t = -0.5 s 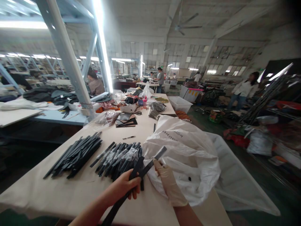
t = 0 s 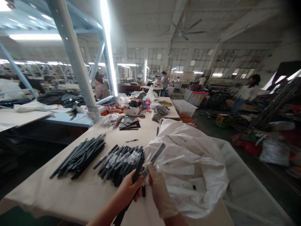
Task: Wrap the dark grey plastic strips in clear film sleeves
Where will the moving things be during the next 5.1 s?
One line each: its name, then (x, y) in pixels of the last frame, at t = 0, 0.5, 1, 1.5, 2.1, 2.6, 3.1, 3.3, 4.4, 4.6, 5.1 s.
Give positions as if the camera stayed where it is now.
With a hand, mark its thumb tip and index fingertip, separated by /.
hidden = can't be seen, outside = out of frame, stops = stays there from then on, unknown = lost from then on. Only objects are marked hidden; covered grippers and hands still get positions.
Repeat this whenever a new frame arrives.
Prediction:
dark grey plastic strip: (144, 173) (113, 166) (101, 154) hidden hidden hidden hidden hidden hidden hidden hidden
dark grey plastic strip: (132, 185) (101, 178) (93, 163) (119, 171) (148, 203) (151, 188) (148, 178) (135, 173) hidden hidden hidden
dark grey plastic strip: (130, 185) (100, 179) (92, 164) (118, 171) (144, 202) (138, 204) (134, 194) (122, 190) (114, 166) (121, 170) (135, 195)
bunch of clear film sleeves: (151, 169) (131, 164) (129, 158) (135, 163) (174, 181) (177, 181) (157, 179) (140, 173) (126, 159) (133, 163) (163, 171)
left hand: (143, 177)/(139, 182) (110, 172)/(109, 176) (109, 153)/(109, 156) (132, 163)/(129, 167) (162, 193)/(162, 197) (153, 185)/(153, 184) (146, 179)/(143, 186) (132, 173)/(130, 181) (126, 160)/(124, 166) (133, 162)/(134, 167) (152, 179)/(149, 188)
right hand: (151, 163)/(150, 175) (131, 157)/(126, 160) (132, 151)/(129, 152) (135, 163)/(133, 167) (178, 170)/(177, 179) (169, 174)/(170, 183) (158, 165)/(149, 168) (144, 160)/(138, 165) (128, 156)/(125, 157) (136, 160)/(131, 160) (163, 164)/(162, 173)

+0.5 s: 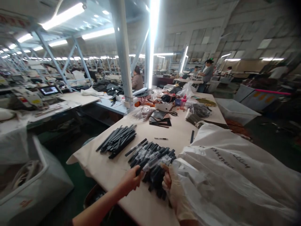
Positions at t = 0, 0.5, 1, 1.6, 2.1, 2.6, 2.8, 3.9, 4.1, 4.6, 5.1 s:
dark grey plastic strip: (147, 166) (134, 145) hidden hidden hidden hidden hidden hidden hidden hidden hidden
dark grey plastic strip: (135, 175) (127, 152) (157, 179) outside outside (197, 210) (176, 191) hidden hidden hidden hidden
dark grey plastic strip: (135, 175) (126, 152) (155, 178) outside outside (176, 221) (159, 204) (149, 168) (158, 177) outside outside
bunch of clear film sleeves: (168, 173) (164, 164) (177, 178) outside outside (213, 220) (184, 195) (164, 166) (173, 175) (222, 211) outside
left hand: (144, 171)/(143, 175) (141, 147)/(140, 149) (173, 177)/(167, 178) outside outside/(202, 220) (194, 211)/(187, 215) (172, 189)/(167, 196) (162, 166)/(159, 172) (173, 174)/(171, 179) (208, 220)/outside outside
right hand: (169, 165)/(162, 165) (169, 156)/(165, 155) (178, 179)/(173, 181) outside outside (218, 202)/(198, 194) (192, 181)/(179, 181) (167, 164)/(162, 163) (180, 176)/(170, 170) (225, 200)/(220, 212) outside

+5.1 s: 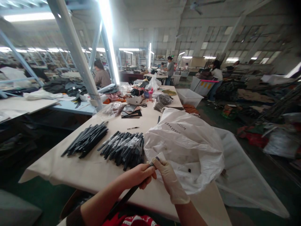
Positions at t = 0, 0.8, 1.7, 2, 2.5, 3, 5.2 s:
bundle of film-wrapped dark grey strips: (124, 148) (124, 148) (125, 149) (127, 151) (132, 150) (126, 151) (69, 206)
dark grey plastic strip: (135, 187) (142, 162) (107, 140) hidden hidden hidden hidden
bunch of clear film sleeves: (159, 159) (154, 153) hidden hidden hidden hidden hidden
left hand: (155, 171)/(153, 180) (144, 162)/(141, 169) (108, 139)/(106, 142) (117, 136)/(114, 137) (125, 142)/(128, 141) (122, 144)/(123, 145) outside/(49, 206)
right hand: (159, 158)/(158, 165) (163, 147)/(152, 146) (137, 151)/(139, 153) unknown

